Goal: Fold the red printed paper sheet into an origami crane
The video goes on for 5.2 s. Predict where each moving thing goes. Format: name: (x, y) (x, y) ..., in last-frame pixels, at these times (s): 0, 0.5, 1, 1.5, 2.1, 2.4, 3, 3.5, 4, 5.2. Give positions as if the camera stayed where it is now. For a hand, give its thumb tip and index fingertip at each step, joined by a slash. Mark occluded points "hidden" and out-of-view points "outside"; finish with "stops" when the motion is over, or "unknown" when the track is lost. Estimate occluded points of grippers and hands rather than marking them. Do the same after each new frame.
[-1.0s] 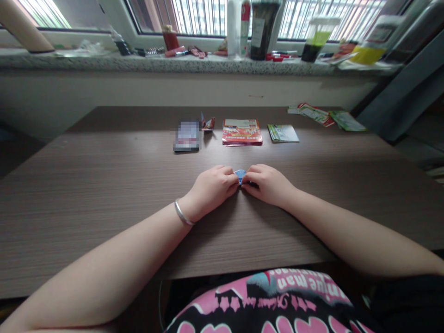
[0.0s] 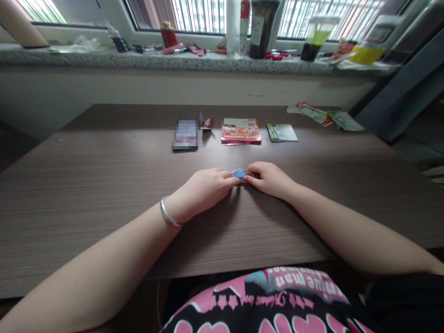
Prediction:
left hand: (230, 186)/(241, 182) (232, 187)/(241, 181) (231, 187)/(239, 181) (231, 187)/(240, 182) (232, 187)/(239, 183) (233, 188)/(241, 182) (229, 187)/(233, 186) (223, 185)/(231, 186) (232, 183)/(237, 181) (239, 190)/(236, 180)
right hand: (244, 179)/(248, 182) (245, 179)/(249, 181) (243, 178)/(250, 181) (244, 178)/(248, 179) (246, 179)/(245, 178) (250, 181)/(246, 184) (254, 182)/(255, 186) (256, 184)/(254, 187) (252, 184)/(250, 186) (245, 187)/(240, 181)

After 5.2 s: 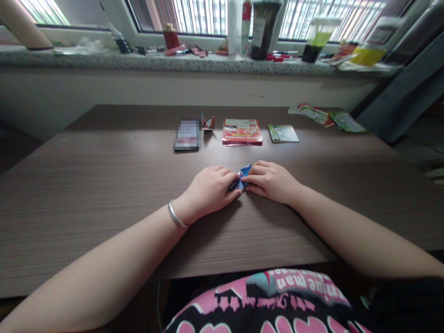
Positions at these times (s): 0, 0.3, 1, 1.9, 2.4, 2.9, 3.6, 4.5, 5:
right hand: (247, 188)/(242, 182) (247, 189)/(243, 185) (245, 188)/(243, 187) (245, 183)/(247, 185) (245, 182)/(249, 183) (246, 181)/(251, 182) (246, 181)/(252, 183) (251, 182)/(252, 181) (251, 185)/(249, 187)

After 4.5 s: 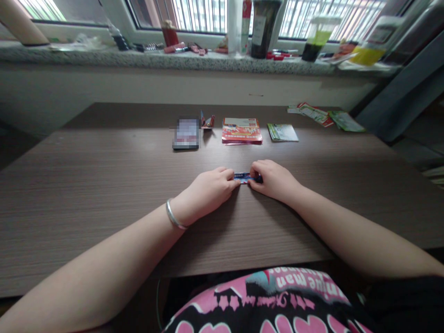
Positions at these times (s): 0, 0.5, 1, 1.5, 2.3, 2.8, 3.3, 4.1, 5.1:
left hand: (233, 188)/(237, 186) (233, 187)/(238, 186) (232, 187)/(232, 186) (230, 187)/(228, 189) (225, 183)/(219, 187) (232, 184)/(228, 180) (235, 184)/(230, 185) (235, 183)/(236, 180) (235, 180)/(236, 178)
right hand: (251, 181)/(252, 180) (251, 184)/(249, 186) (255, 182)/(254, 186) (259, 183)/(257, 187) (257, 183)/(255, 184) (250, 184)/(248, 181) (249, 185)/(250, 181) (246, 185)/(243, 183) (244, 175)/(243, 176)

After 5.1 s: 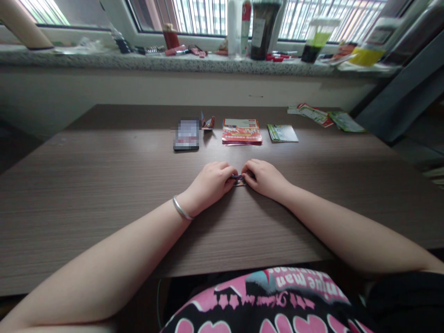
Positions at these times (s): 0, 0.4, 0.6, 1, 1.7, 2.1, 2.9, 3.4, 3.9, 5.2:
left hand: (235, 180)/(235, 178) (235, 181)/(235, 178) (237, 180)/(235, 179) (238, 182)/(234, 183) (237, 184)/(231, 186) (235, 183)/(230, 185) (236, 183)/(229, 185) (235, 182)/(228, 184) (234, 179)/(236, 180) (235, 181)/(236, 184)
right hand: (244, 175)/(243, 176) (241, 179)/(242, 177) (241, 181)/(243, 178) (242, 183)/(244, 181) (247, 183)/(250, 183) (251, 182)/(253, 182) (254, 182)/(253, 181) (254, 182)/(255, 182) (249, 185)/(243, 180) (243, 181)/(240, 181)

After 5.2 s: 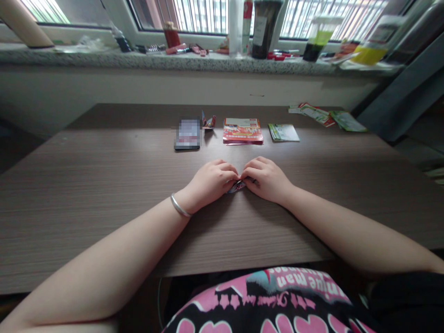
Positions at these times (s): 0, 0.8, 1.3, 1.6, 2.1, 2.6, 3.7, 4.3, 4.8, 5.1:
left hand: (237, 180)/(238, 183) (236, 182)/(237, 183) (237, 187)/(237, 183) (238, 187)/(242, 183) (239, 194)/(247, 183) (239, 194)/(243, 182) (235, 185)/(237, 183) (237, 185)/(238, 184) (237, 186)/(234, 184) (238, 181)/(235, 181)
right hand: (245, 180)/(242, 180) (242, 186)/(242, 185) (245, 187)/(247, 188) (245, 180)/(247, 180) (247, 176)/(247, 177) (246, 180)/(247, 180) (246, 187)/(241, 185) (249, 181)/(248, 183) stops

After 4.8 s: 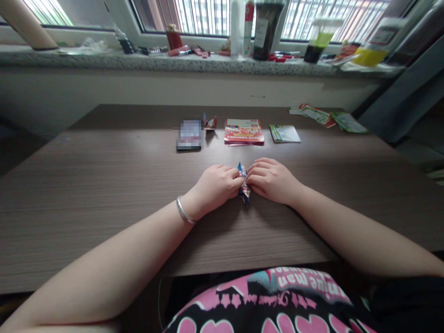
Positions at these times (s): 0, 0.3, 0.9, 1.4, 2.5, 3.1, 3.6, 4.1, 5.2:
left hand: (239, 187)/(236, 185) (241, 183)/(237, 182) (239, 182)/(236, 183) (242, 182)/(237, 182) (237, 179)/(238, 181) (239, 177)/(241, 177) (240, 177)/(236, 177) (239, 176)/(239, 174) (241, 179)/(239, 179)
right hand: (249, 185)/(247, 185) (248, 184)/(247, 184) (249, 184)/(246, 184) (249, 184)/(247, 184) (247, 180)/(248, 182) (244, 176)/(244, 179) (244, 174)/(247, 177) (244, 175)/(251, 176) (245, 174)/(248, 174)

